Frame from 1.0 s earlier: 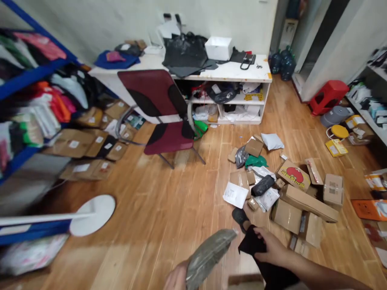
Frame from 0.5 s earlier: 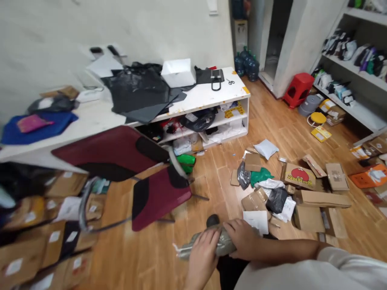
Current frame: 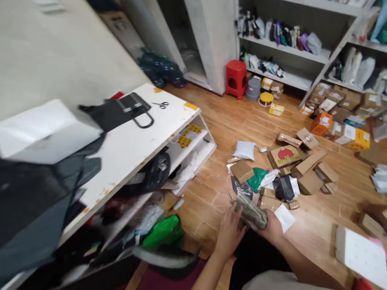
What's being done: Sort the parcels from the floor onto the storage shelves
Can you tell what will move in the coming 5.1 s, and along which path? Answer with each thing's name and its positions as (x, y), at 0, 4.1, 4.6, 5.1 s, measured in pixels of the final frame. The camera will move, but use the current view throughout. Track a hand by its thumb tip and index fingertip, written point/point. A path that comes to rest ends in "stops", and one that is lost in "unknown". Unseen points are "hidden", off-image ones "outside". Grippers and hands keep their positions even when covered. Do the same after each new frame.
olive-grey plastic-wrapped parcel: (251, 212) (256, 202) stops
white poly mailer: (269, 179) (230, 152) (240, 178) (246, 175)
light blue-grey poly mailer: (244, 150) (210, 162) (221, 168) (235, 177)
left hand: (239, 225)/(241, 208) (217, 154)/(215, 155) unknown
right hand: (258, 232)/(258, 213) (229, 169)/(226, 165) (232, 180)/(235, 181) (242, 191)/(239, 195)

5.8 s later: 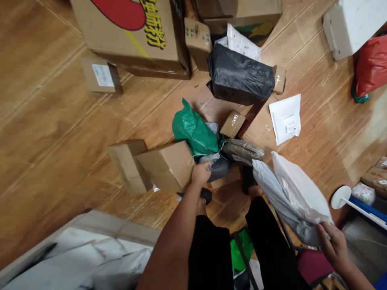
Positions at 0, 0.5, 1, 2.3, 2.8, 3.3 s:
white poly mailer: (301, 187) (291, 184) (286, 189) (286, 179) (268, 151) (269, 153)
light blue-grey poly mailer: (284, 201) (274, 197) (273, 195) (288, 217) (230, 144) (247, 162)
shiny dark grey poly mailer: (218, 168) (229, 175) (232, 174) hidden (262, 184) (250, 183)
left hand: (207, 172)/(213, 171) (234, 208)/(239, 206) (231, 173)/(228, 165) unknown
right hand: (316, 227)/(315, 235) (307, 219)/(304, 228) (300, 215)/(301, 225) (328, 219)/(313, 228) (281, 167)/(276, 170) (281, 184)/(274, 184)

